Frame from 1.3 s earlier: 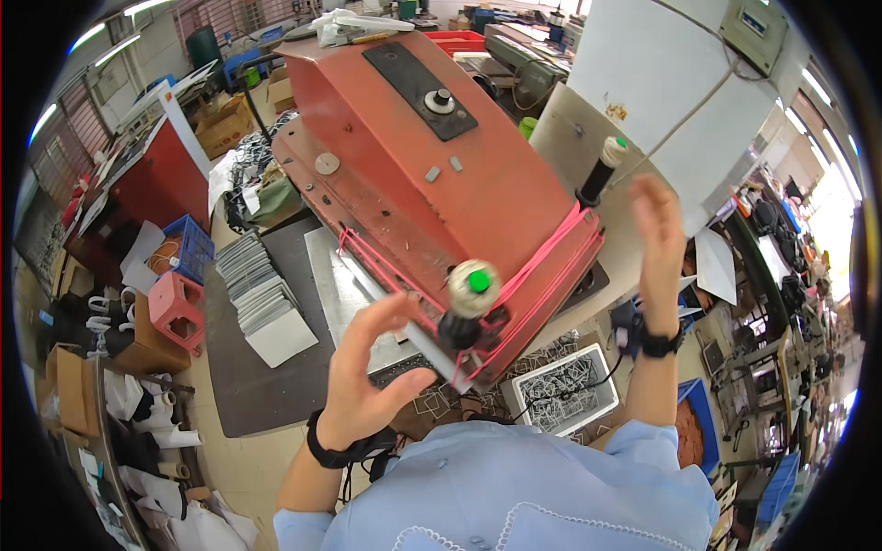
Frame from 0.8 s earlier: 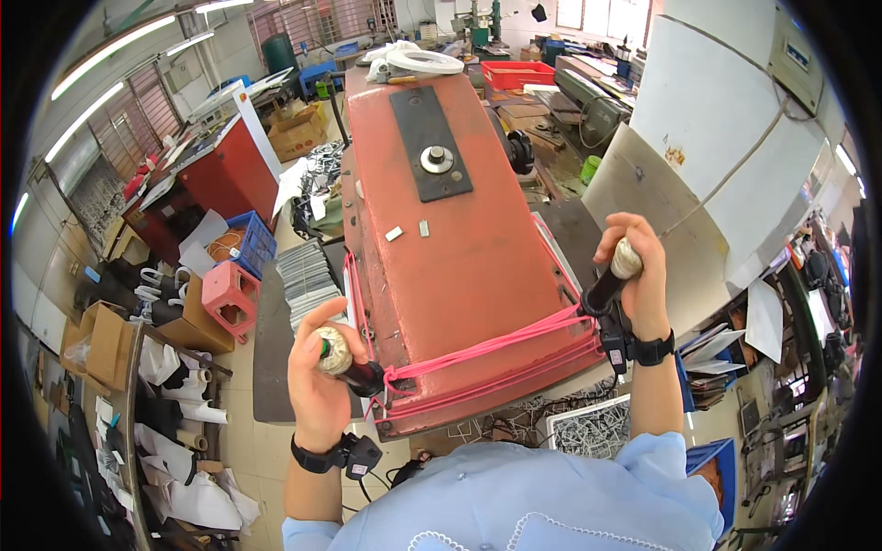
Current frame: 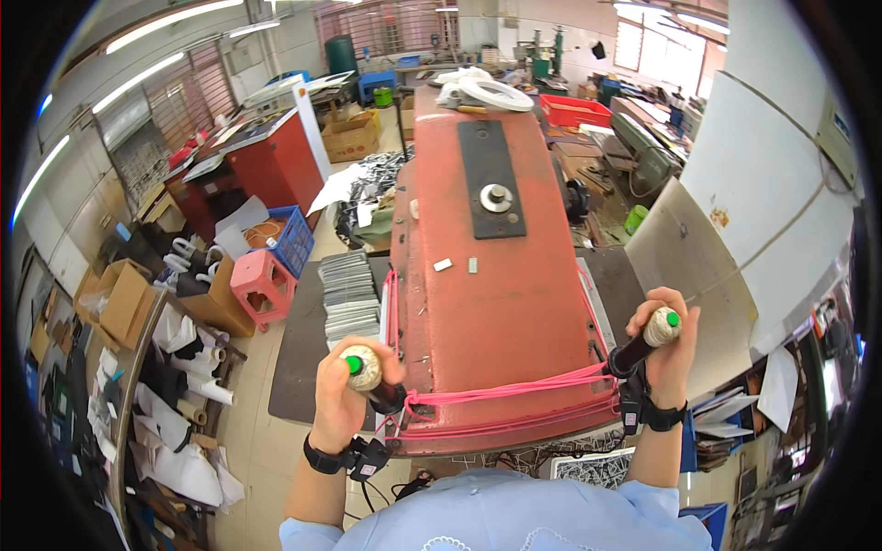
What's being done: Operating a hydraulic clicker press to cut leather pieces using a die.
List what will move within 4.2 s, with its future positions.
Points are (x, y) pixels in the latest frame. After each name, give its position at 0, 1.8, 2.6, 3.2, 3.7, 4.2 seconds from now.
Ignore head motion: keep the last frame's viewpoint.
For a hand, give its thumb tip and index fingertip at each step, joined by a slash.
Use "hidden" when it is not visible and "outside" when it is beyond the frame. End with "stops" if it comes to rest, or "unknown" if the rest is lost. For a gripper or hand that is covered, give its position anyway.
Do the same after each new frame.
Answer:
red clicker press swing head: (493, 269) (499, 305) (499, 305) hidden hidden hidden
left hand: (342, 359)/(378, 356) (375, 320)/(397, 338) (366, 472)/(363, 462) outside outside unknown

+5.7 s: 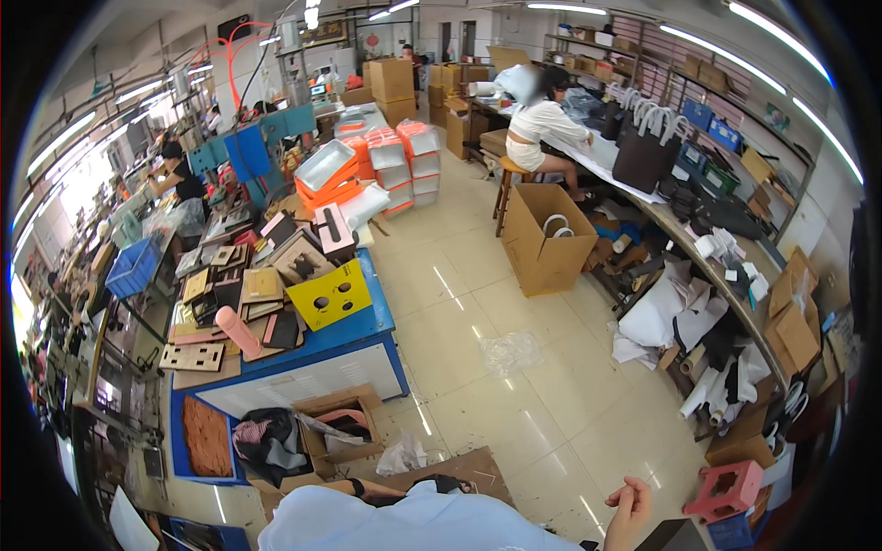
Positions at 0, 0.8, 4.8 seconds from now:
right hand: (628, 492)/(626, 480) (621, 512)/(617, 504) unknown

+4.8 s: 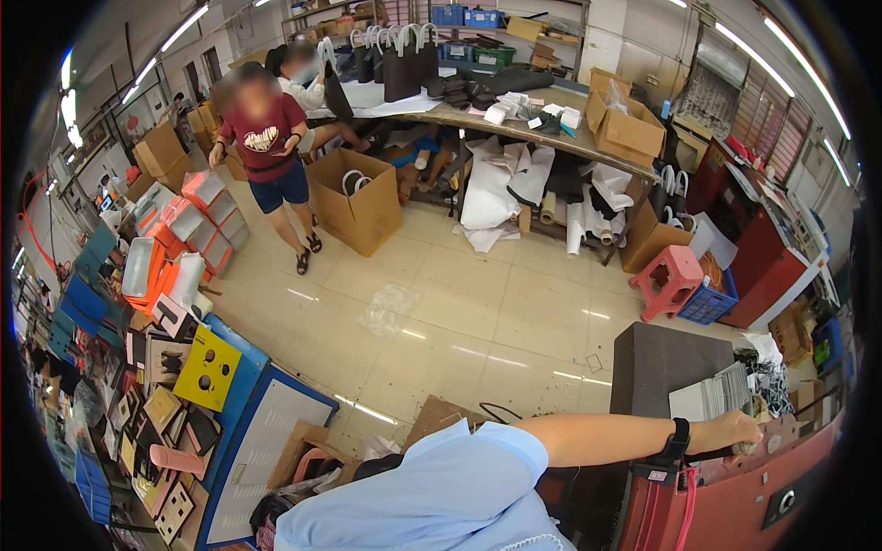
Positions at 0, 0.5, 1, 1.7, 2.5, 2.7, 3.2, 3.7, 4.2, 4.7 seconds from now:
red clicker press swing head: (744, 503) (744, 503) (744, 503) (744, 503) (744, 503) (744, 503) (747, 500) (743, 511) (727, 546) (740, 544)
left hand: (758, 433)/(745, 447) (763, 427)/(745, 450) (758, 435)/(745, 448) (762, 438)/(744, 457) (752, 442)/(740, 457) (754, 443)/(742, 460) (616, 414)/(617, 424) (592, 436)/(590, 442) (581, 453)/(576, 458) (570, 469)/(566, 471)

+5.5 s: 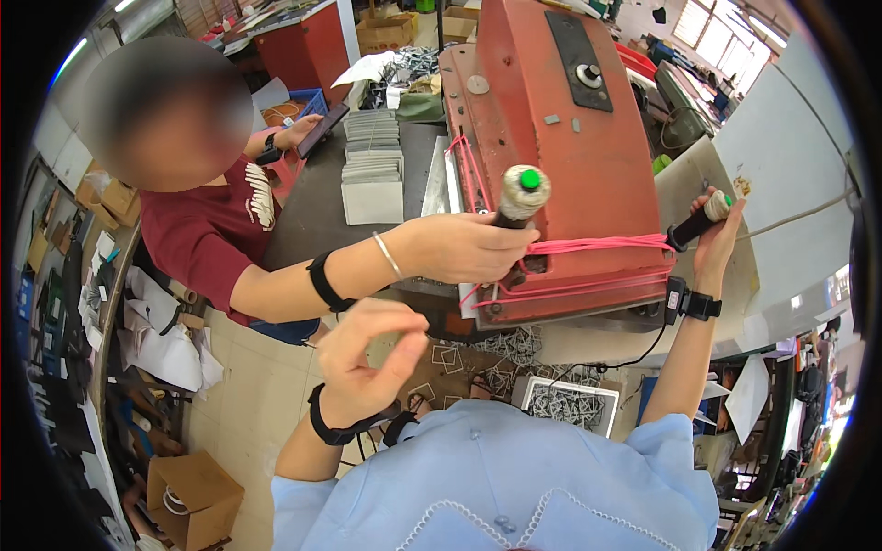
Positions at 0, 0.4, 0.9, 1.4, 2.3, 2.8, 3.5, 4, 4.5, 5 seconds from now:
red clicker press swing head: (565, 145) (545, 143) (528, 138) stops
left hand: (414, 335)/(416, 320) (423, 162)/(405, 133) (386, 134)/(380, 121) (379, 271)/(385, 248) (335, 292)/(340, 275) (383, 138)/(420, 145) (362, 156)/(408, 143) (298, 339)/(304, 334) (340, 367)/(342, 361) (341, 373)/(342, 365)
right hand: (742, 202)/(711, 192) (725, 205)/(690, 203) (715, 201)/(677, 187) (716, 201)/(677, 186) (703, 202)/(681, 188) (700, 203)/(676, 192) (700, 204)/(684, 188) (668, 206)/(684, 191) stops

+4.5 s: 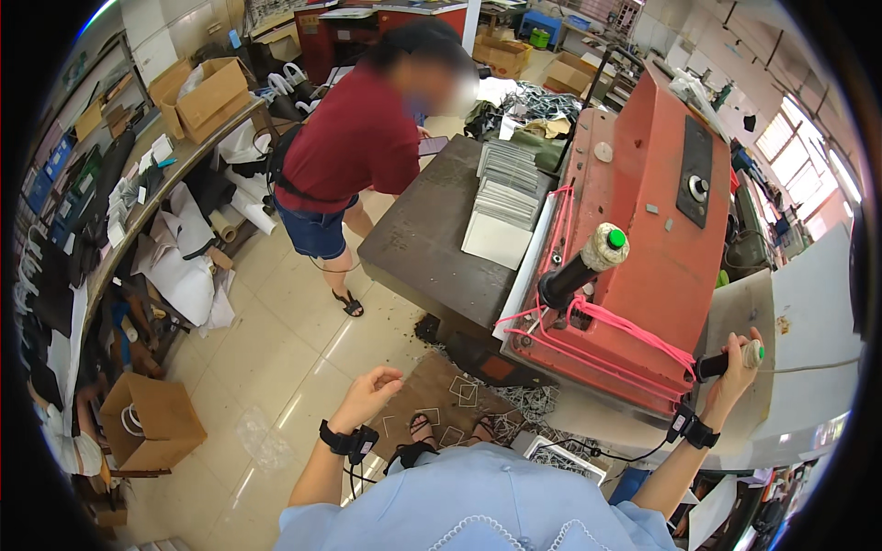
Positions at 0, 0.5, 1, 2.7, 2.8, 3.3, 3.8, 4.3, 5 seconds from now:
red clicker press swing head: (659, 237) (659, 237) (659, 237) (659, 237) (659, 237) (654, 239) (655, 244) (648, 236) (681, 253)
left hand: (400, 384)/(400, 376) (397, 388)/(398, 380) (407, 392)/(408, 385) (410, 401)/(411, 392) (409, 401)/(410, 392) (480, 331)/(483, 295) (560, 296)/(538, 229) (589, 291)/(571, 236) (640, 344)/(650, 286)
right hand: (734, 336)/(751, 327) (735, 335)/(747, 328) (732, 336)/(745, 329) (737, 336)/(746, 328) (737, 336)/(746, 328) (731, 333)/(745, 325) (731, 354)/(751, 332) (730, 336)/(743, 325) (758, 336)/(764, 327)

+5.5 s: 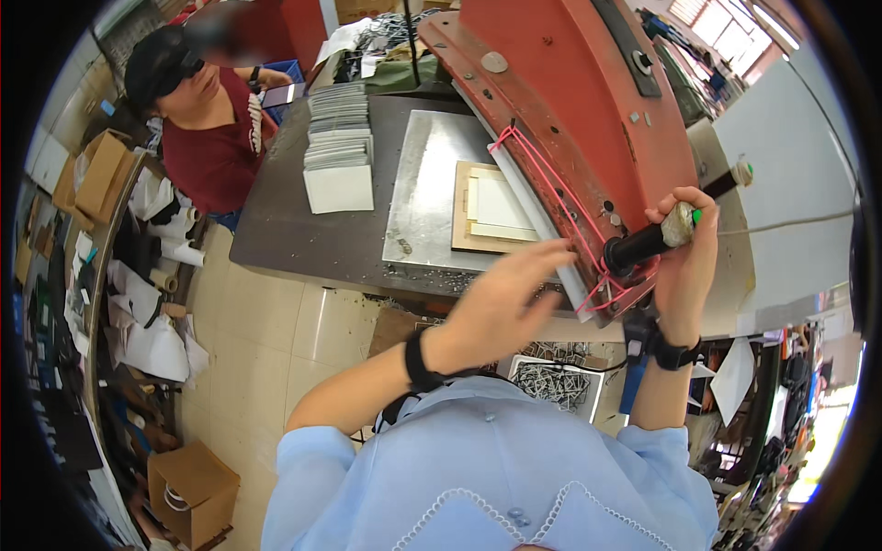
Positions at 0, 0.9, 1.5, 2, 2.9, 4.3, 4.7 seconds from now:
red clicker press swing head: (606, 124) (594, 88) stops
wooden cutting die board with white center: (499, 209) (499, 209) (483, 213) (295, 264) (280, 192) hidden hidden
left hand: (550, 297)/(568, 254) (444, 220)/(438, 200) (416, 245)/(413, 210) (252, 317)/(250, 295) (292, 234)/(301, 230) (508, 295)/(504, 299) (446, 349)/(442, 350)
right hand: (705, 210)/(678, 189) (641, 258)/(648, 242) (537, 271)/(547, 248) (500, 232)/(525, 205) (470, 394)/(483, 378) outside outside

